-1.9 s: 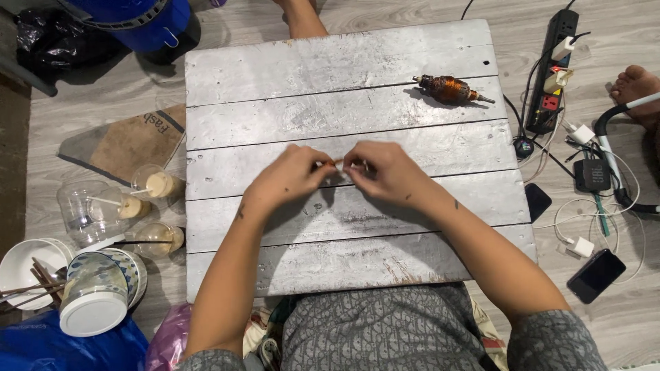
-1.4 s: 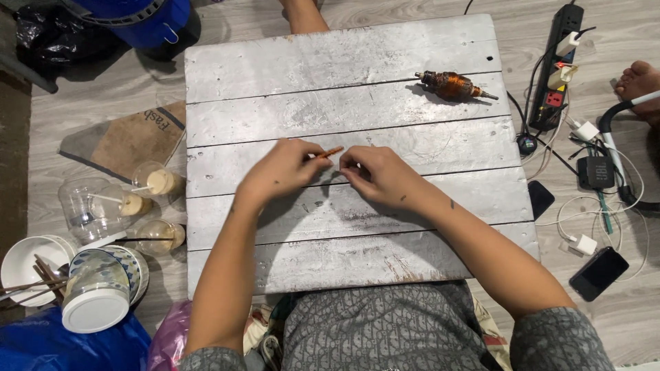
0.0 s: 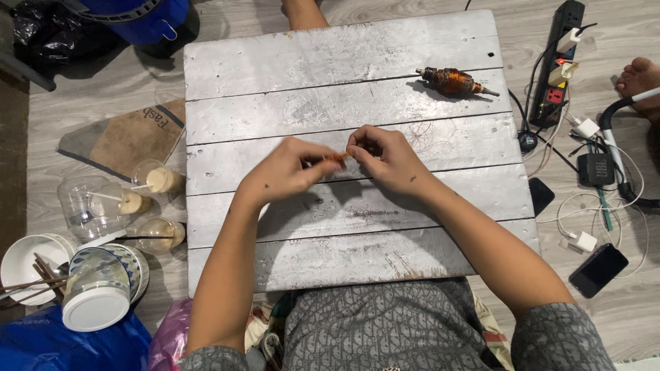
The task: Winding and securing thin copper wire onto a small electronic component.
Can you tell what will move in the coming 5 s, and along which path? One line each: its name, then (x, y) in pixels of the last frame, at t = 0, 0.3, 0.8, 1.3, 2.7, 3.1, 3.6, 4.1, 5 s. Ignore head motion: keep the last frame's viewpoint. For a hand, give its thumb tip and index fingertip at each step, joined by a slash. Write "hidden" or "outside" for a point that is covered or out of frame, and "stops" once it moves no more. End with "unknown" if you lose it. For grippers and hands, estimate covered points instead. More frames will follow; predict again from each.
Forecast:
small copper-wound coil component: (335, 158) (328, 137) (326, 139) (328, 141) (339, 158) (338, 141) (326, 125) stops
thin loose copper wire: (418, 134) (415, 134) (412, 133) hidden hidden hidden (378, 110) (375, 112) (370, 114)
left hand: (335, 165)/(337, 162) (331, 154)/(332, 148) (325, 154)/(324, 151) (327, 154)/(326, 150) (342, 165)/(340, 163) (340, 145)/(333, 150) (335, 128)/(334, 133) (342, 133)/(340, 129) (341, 125)/(342, 127)
right hand: (351, 149)/(353, 149) (348, 161)/(350, 156) (347, 160)/(349, 155) (347, 162)/(351, 156) (356, 152)/(356, 145) (351, 152)/(351, 144) (404, 111)/(392, 98) (364, 132)/(363, 110) (376, 121)/(373, 120)

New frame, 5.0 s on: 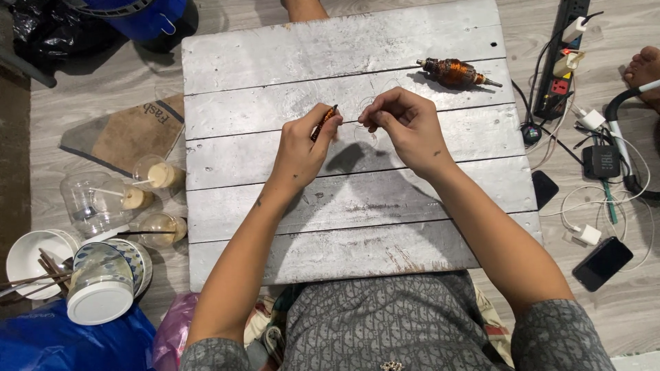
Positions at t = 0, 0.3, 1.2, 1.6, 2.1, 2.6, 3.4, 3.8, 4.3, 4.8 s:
thin loose copper wire: (368, 105) (366, 105) (359, 112) (354, 119) (357, 107) (352, 123) stops
right hand: (374, 112)/(371, 111) (373, 112)/(372, 111) (365, 124)/(363, 111) (352, 146)/(357, 106) (371, 127)/(363, 124) (369, 132)/(363, 126) (366, 132)/(370, 127) (379, 137)/(372, 135) (369, 138)/(368, 133) (361, 133)/(360, 124)

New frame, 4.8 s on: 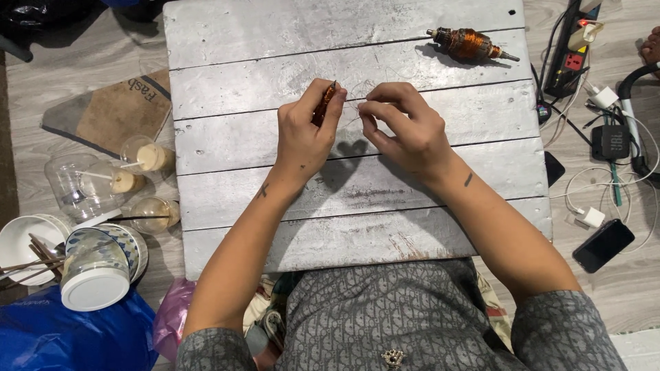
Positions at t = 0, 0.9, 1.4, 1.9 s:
small copper-wound coil component: (326, 100) (329, 105) (326, 124) (325, 118)
thin loose copper wire: (355, 108) (362, 96) (366, 99) (368, 100)
left hand: (344, 93)/(341, 98) (348, 98)/(347, 99) (359, 119)/(363, 111) (355, 115)/(361, 110)
right hand: (363, 114)/(362, 104) (391, 94)/(382, 88) (400, 94)/(391, 88) (386, 113)/(385, 101)

